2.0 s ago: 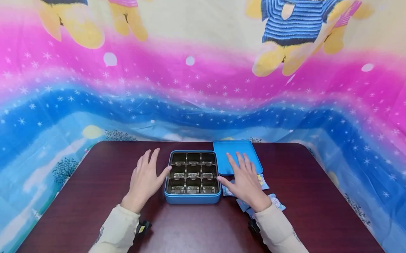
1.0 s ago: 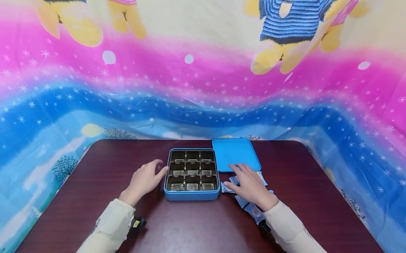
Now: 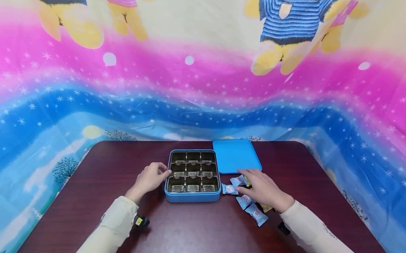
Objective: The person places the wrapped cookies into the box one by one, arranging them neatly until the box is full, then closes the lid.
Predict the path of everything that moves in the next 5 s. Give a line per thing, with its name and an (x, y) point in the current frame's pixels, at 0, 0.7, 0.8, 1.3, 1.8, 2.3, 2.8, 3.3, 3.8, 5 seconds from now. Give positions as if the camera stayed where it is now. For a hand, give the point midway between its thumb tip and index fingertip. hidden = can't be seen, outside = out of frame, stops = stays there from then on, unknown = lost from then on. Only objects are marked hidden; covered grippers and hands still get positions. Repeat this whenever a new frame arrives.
right hand: (240, 180) (254, 183) (256, 183) (265, 181) (265, 180) (266, 179) (269, 177) (271, 178) (273, 181) (275, 178)

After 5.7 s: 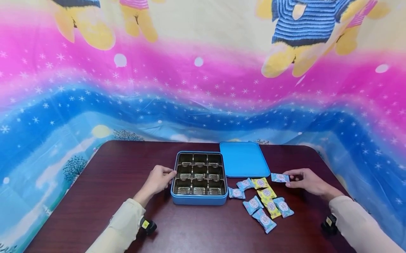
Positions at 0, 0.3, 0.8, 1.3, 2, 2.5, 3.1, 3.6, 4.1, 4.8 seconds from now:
blue wrapped cookie: (280, 179) (276, 175) (270, 174) (262, 174) (251, 175) (245, 178) (238, 181) (233, 183) (228, 184) (223, 185)
right hand: (287, 180) (284, 177) (277, 176) (269, 176) (258, 178) (252, 179) (245, 183) (240, 184) (234, 186) (229, 187)

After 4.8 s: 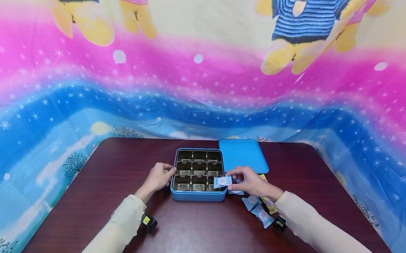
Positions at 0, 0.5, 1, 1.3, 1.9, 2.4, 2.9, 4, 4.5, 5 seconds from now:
right hand: (228, 183) (224, 185) (221, 185) (219, 185) (217, 185) (218, 180) (221, 177) (237, 174) (240, 175) (244, 178)

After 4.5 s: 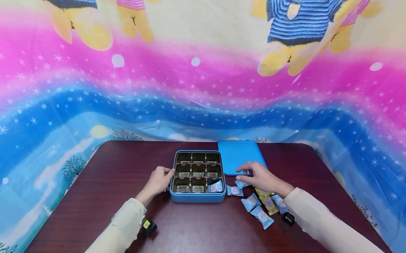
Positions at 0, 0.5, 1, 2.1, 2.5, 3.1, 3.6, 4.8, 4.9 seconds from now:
blue wrapped cookie: (235, 191) (235, 191) (235, 191) (235, 191) (234, 190) (234, 190) (235, 192) (240, 186) (241, 185)
right hand: (238, 176) (242, 179) (243, 185) (241, 191) (240, 193) (240, 193) (241, 194) (247, 188) (247, 188)

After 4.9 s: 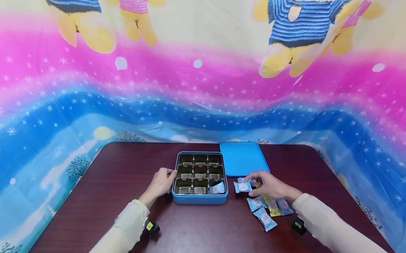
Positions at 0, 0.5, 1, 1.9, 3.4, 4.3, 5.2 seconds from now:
blue wrapped cookie: (243, 186) (243, 182) (242, 179) (236, 178) (225, 180) (218, 182) (210, 183)
right hand: (249, 189) (250, 185) (248, 182) (243, 181) (231, 182) (224, 185) (216, 186)

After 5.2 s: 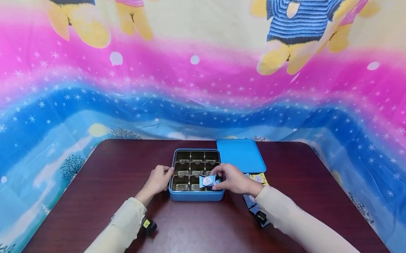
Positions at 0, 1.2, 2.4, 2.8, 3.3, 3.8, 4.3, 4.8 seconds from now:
blue wrapped cookie: (207, 181) (200, 183) stops
right hand: (213, 183) (204, 185) (202, 186) (202, 183) (204, 181) (208, 181) (214, 181) (220, 180)

